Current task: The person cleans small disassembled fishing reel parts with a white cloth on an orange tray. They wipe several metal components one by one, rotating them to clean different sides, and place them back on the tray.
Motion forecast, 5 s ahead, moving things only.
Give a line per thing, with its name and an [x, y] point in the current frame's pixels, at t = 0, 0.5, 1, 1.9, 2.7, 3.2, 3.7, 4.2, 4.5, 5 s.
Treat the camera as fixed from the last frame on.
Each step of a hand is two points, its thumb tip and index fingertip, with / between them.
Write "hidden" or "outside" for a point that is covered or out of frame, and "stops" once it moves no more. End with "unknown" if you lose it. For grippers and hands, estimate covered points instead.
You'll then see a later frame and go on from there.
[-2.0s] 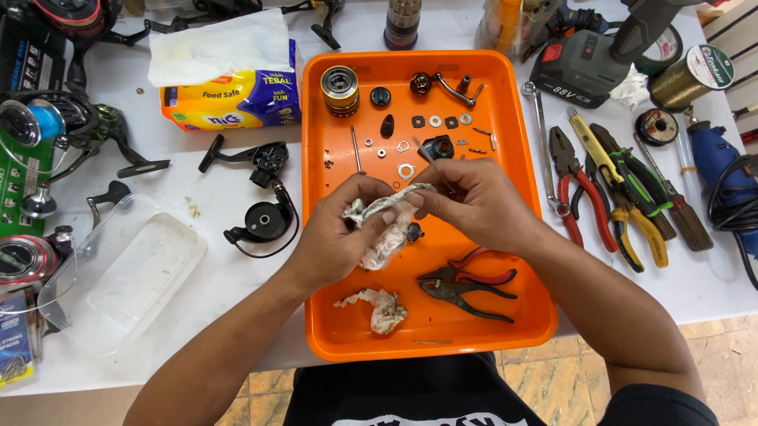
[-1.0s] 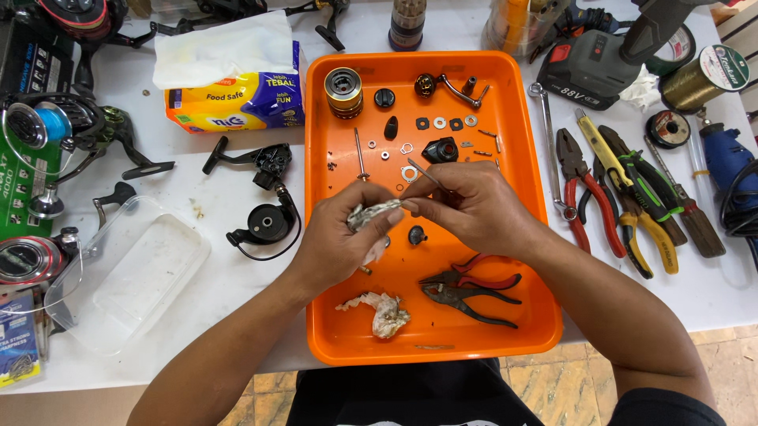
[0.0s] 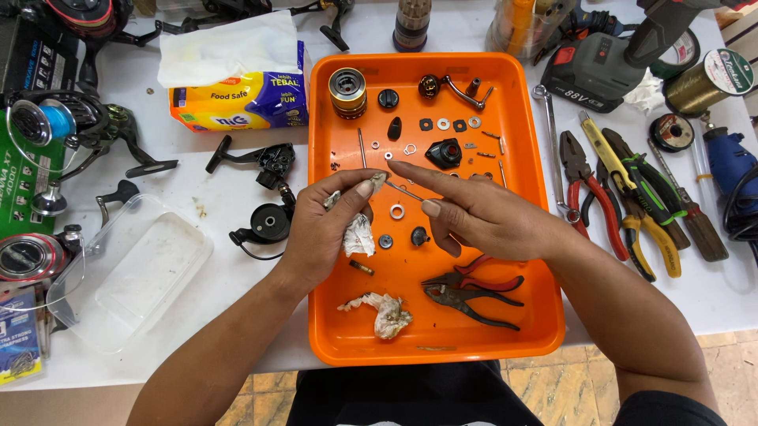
left hand: [368, 186]/[380, 174] [373, 189]/[382, 175] [372, 187]/[380, 171] [378, 190]/[375, 181] [375, 185]/[379, 181] [379, 189]/[383, 182] [380, 188]/[388, 187] [384, 189]/[387, 192] [381, 188]/[387, 189] [388, 195]/[391, 193]
right hand: [432, 201]/[391, 167] [434, 199]/[390, 163] [433, 196]/[385, 165] [422, 209]/[381, 176] [429, 200]/[382, 181] [417, 213]/[388, 184] [423, 203]/[387, 189] [421, 211]/[389, 190] [429, 202]/[390, 185] [419, 216]/[389, 184]

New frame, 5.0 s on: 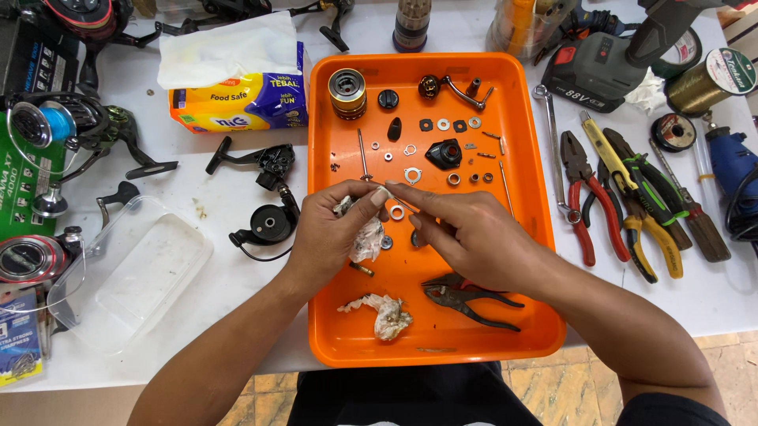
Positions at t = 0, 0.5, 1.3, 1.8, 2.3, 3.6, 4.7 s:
crumpled white cleaning tissue: [365, 233] [367, 233] [385, 241] [406, 290] [393, 277] stops
left hand: [388, 196]/[390, 194] [389, 201]/[391, 197] [408, 225]/[409, 229] [433, 330]/[440, 285] [400, 216]/[387, 213] [399, 216]/[407, 225] [405, 211]/[407, 214]
right hand: [419, 217]/[388, 185] [423, 210]/[391, 182] [451, 182]/[417, 159] [471, 173]/[432, 153] [447, 218]/[407, 200] [441, 223]/[400, 210] [451, 217]/[411, 204]

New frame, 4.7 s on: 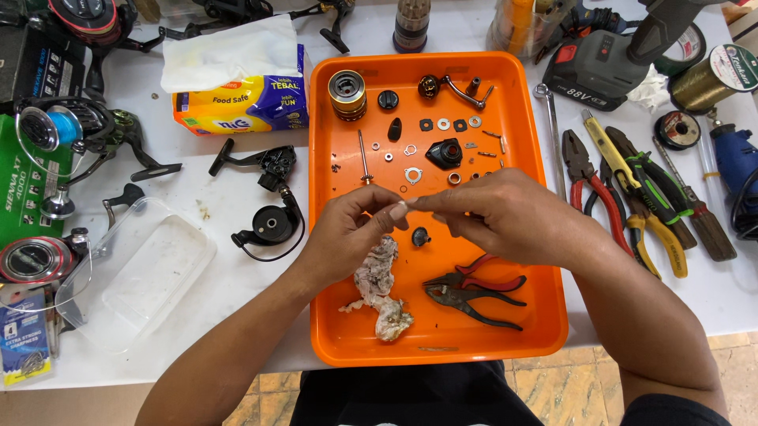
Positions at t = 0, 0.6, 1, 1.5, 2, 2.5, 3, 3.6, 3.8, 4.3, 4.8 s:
thin metal rod: hidden [438, 192] [440, 192] [445, 181] [443, 174] [414, 210] [414, 209] [408, 217] hidden hidden hidden
small dark round reel gear: [420, 237] [420, 237] [429, 233] [430, 234] [422, 214] [375, 194] [381, 196] [380, 208] [383, 213] [382, 205] [385, 214]
left hand: [404, 211]/[406, 214] [426, 259]/[421, 218] [434, 245]/[424, 225] [438, 253]/[414, 226] [417, 228]/[417, 204] [389, 208]/[371, 187] [394, 210]/[376, 187] [397, 215]/[387, 195] [398, 221]/[393, 197] [392, 216]/[386, 189] [399, 223]/[400, 197]
right hand: [450, 217]/[410, 205] [446, 200]/[420, 186] [450, 201]/[417, 188] [456, 188]/[423, 171] [455, 178]/[425, 163] [423, 211]/[400, 196] [422, 209]/[400, 196] [416, 214]/[398, 208] [420, 217]/[400, 214] [421, 213]/[402, 207] [425, 220]/[400, 218]

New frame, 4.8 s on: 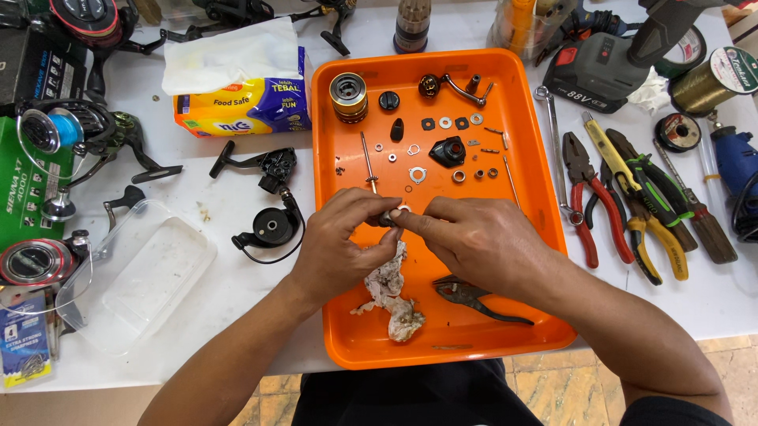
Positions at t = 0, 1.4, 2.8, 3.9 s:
small dark round reel gear: [386, 218] [372, 189] [394, 209] [379, 199]
left hand: [400, 226]/[402, 200] [374, 198]/[368, 172] [401, 219]/[394, 199] [382, 212]/[359, 174]
right hand: [426, 223]/[401, 221] [432, 220]/[409, 219] [434, 214]/[409, 206] [433, 207]/[408, 202]

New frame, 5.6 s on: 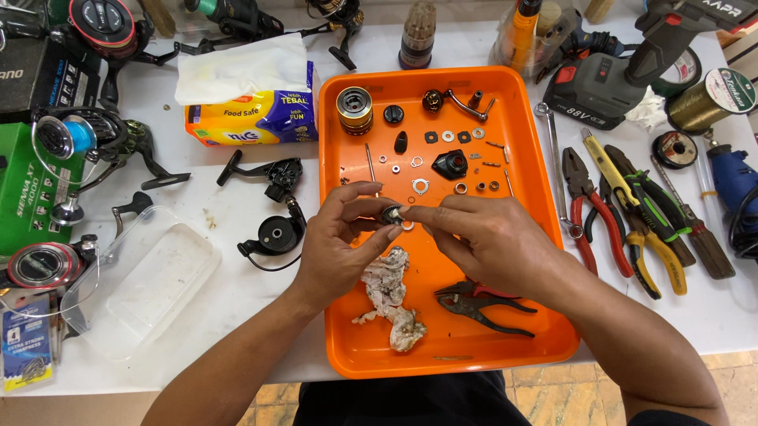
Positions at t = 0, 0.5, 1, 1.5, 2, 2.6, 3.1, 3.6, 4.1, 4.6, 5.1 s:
thin metal rod: [426, 212] [427, 206] [418, 229] [422, 226] [421, 227] [418, 221] [417, 227] [416, 233] [416, 235] [412, 238] [416, 235]
left hand: [399, 229]/[381, 184] [391, 227]/[377, 185] [397, 235]/[388, 195] [394, 231]/[368, 175] [401, 238]/[378, 185] [378, 225]/[354, 170] [371, 215]/[355, 167] [374, 214]/[360, 176] [378, 225]/[365, 187] [387, 223]/[373, 196] [389, 225]/[373, 189]
right hand: [431, 222]/[406, 217] [444, 211]/[416, 196] [432, 229]/[405, 220] [433, 226]/[408, 218] [432, 224]/[407, 218] [432, 219]/[404, 210] [429, 226]/[399, 221] [432, 232]/[401, 229] [434, 235]/[405, 224] [424, 239]/[397, 229] [429, 234]/[405, 226]

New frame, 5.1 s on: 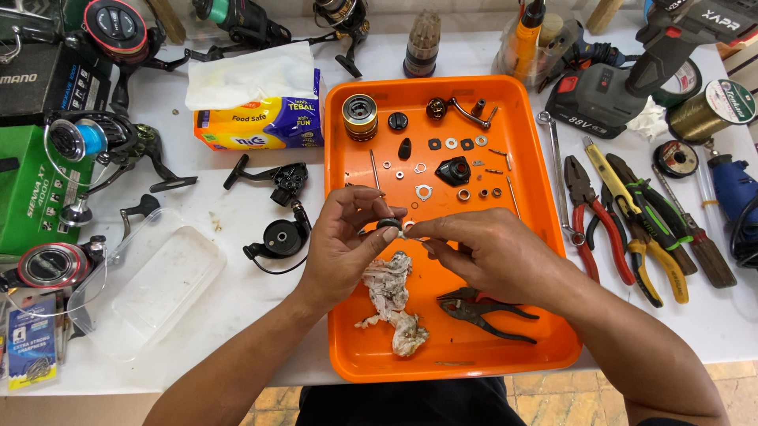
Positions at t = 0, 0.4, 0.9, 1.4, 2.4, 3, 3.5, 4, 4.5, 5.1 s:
thin metal rod: [420, 240] [425, 233] [430, 234] [429, 231] [424, 239] [424, 238] [424, 237] [437, 264] [429, 242] [421, 230]
small dark round reel gear: [388, 225] [393, 218] [396, 225] [396, 224] [398, 225] [396, 223] [401, 231] [412, 268] [403, 243] [389, 223]
left hand: [393, 230]/[378, 195] [403, 239]/[387, 202] [400, 243]/[388, 194] [399, 241]/[386, 192] [399, 241]/[387, 193] [398, 240]/[383, 191] [398, 248]/[391, 190] [403, 278]/[414, 196] [395, 259]/[365, 167] [389, 241]/[341, 158]
right hand: [433, 240]/[409, 231] [437, 232]/[412, 223] [444, 232]/[417, 220] [442, 233]/[415, 220] [441, 240]/[412, 227] [440, 239]/[412, 229] [441, 238]/[415, 227] [452, 264]/[429, 265] [439, 241]/[413, 234] [431, 232]/[408, 218]

